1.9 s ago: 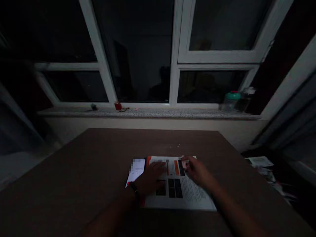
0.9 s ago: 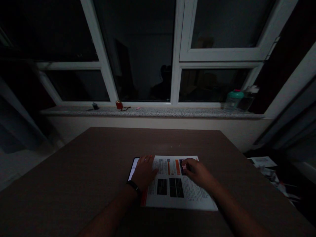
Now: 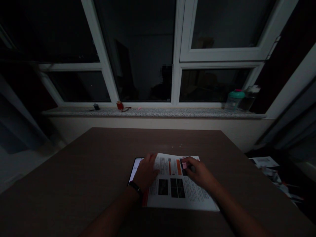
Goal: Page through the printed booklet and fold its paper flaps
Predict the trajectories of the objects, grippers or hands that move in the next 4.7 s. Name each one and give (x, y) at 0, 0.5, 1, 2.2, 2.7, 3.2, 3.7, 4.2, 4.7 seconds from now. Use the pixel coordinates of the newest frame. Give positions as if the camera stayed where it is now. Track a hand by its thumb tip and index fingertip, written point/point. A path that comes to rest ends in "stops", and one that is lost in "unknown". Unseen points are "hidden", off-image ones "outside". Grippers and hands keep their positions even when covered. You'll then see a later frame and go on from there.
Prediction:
printed booklet page with orange border: (177, 182) (177, 183) (177, 183) (178, 185) (178, 185) (177, 185) (178, 186) (179, 188) (182, 192)
left hand: (156, 169)/(159, 155) (159, 171)/(167, 157) (165, 181)/(173, 168) (164, 180)/(172, 169) (166, 181)/(173, 166) (166, 174)/(171, 166) (166, 179)/(171, 169) (166, 180)/(170, 169) (171, 185)/(172, 169)
right hand: (188, 168)/(182, 162) (189, 168)/(182, 162) (182, 171)/(181, 168) (182, 175)/(176, 174) (179, 175)/(172, 169) (179, 184)/(173, 162) (185, 189)/(177, 161) (190, 193)/(180, 161) (200, 195)/(185, 162)

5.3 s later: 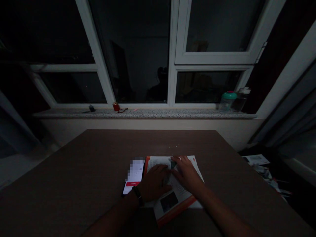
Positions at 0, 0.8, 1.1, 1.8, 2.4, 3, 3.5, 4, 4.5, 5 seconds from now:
printed booklet page with orange border: (179, 195) (180, 198) (188, 203) (203, 206) (203, 206) (205, 207) (215, 210) (230, 213) (234, 212) (236, 209)
left hand: (172, 189)/(173, 172) (166, 182)/(172, 173) (167, 184)/(172, 174) (167, 185)/(172, 173) (191, 196)/(190, 172) (191, 193)/(190, 174) (186, 187)/(189, 177) (187, 190)/(188, 177) (203, 216)/(207, 195) (203, 214)/(203, 191)
right hand: (173, 169)/(171, 159) (177, 174)/(174, 162) (184, 179)/(180, 165) (199, 188)/(193, 169) (198, 186)/(193, 167) (187, 169)/(185, 159) (195, 176)/(193, 163) (209, 186)/(204, 169) (208, 179)/(203, 167) (200, 171)/(198, 161)

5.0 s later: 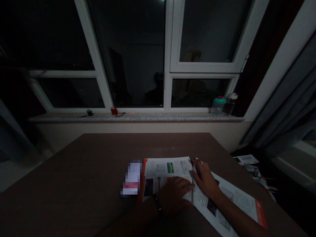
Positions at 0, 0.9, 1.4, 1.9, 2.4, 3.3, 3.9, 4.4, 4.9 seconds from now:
printed booklet page with orange border: (225, 203) (240, 207) (246, 207) (254, 208) (245, 200) (204, 177) (190, 173) (189, 173) (186, 171)
left hand: (195, 208)/(196, 188) (184, 194)/(187, 181) (184, 194)/(187, 181) (184, 194)/(187, 181) (184, 194)/(187, 181) (170, 172)/(172, 167) (165, 184)/(170, 176) (163, 190)/(169, 177) (162, 192)/(168, 176)
right hand: (194, 171)/(192, 161) (205, 178)/(200, 168) (209, 181)/(204, 171) (216, 183)/(211, 173) (206, 187)/(204, 174) (178, 166)/(175, 161) (169, 174)/(166, 164) (178, 174)/(166, 170) (171, 172)/(167, 171)

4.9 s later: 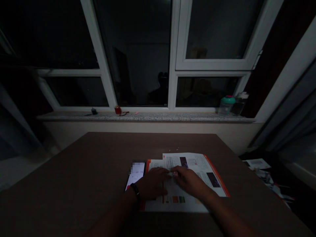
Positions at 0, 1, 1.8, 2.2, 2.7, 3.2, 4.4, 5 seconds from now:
printed booklet page with orange border: (193, 174) (191, 175) (192, 175) (192, 174) (187, 174) (179, 182) (169, 201) (169, 201)
left hand: (167, 196)/(173, 179) (163, 182)/(171, 176) (166, 183)/(172, 177) (168, 198)/(173, 178) (168, 192)/(171, 180) (163, 182)/(169, 175) (163, 180)/(168, 174) (166, 190)/(171, 174)
right hand: (176, 175)/(171, 174) (168, 202)/(164, 201) (177, 186)/(172, 185) (173, 192)/(170, 191) (177, 182)/(172, 178) (175, 184)/(170, 181) (179, 177)/(176, 175) (185, 172)/(180, 168)

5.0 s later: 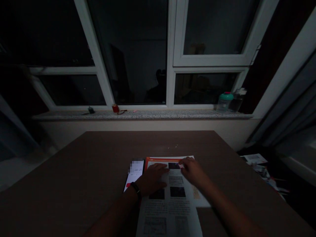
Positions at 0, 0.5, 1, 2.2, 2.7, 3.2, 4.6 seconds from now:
printed booklet page with orange border: (168, 197) (169, 197) (168, 198) (166, 201) (168, 200) (171, 199) (174, 202)
left hand: (165, 187)/(170, 171) (166, 185)/(170, 173) (165, 186)/(170, 173) (165, 183)/(170, 175) (166, 184)/(171, 175) (167, 189)/(172, 174) (167, 193)/(174, 173)
right hand: (184, 169)/(179, 164) (178, 174)/(173, 172) (189, 165)/(185, 161) (183, 169)/(180, 163) (184, 167)/(180, 162) (185, 162)/(179, 156) (189, 165)/(184, 162)

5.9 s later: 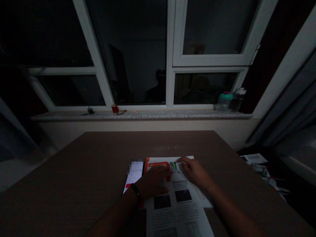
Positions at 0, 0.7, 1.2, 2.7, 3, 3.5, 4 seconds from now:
printed booklet page with orange border: (174, 202) (180, 200) (180, 200) (183, 183) (185, 186) stops
left hand: (167, 194)/(174, 174) (171, 182)/(172, 166) (168, 188)/(172, 172) (169, 185)/(172, 170) (167, 184)/(172, 169) (168, 184)/(173, 171) (168, 183)/(172, 171)
right hand: (183, 164)/(178, 163) (179, 175)/(171, 167) (177, 178)/(172, 172) (177, 173)/(170, 168) stops

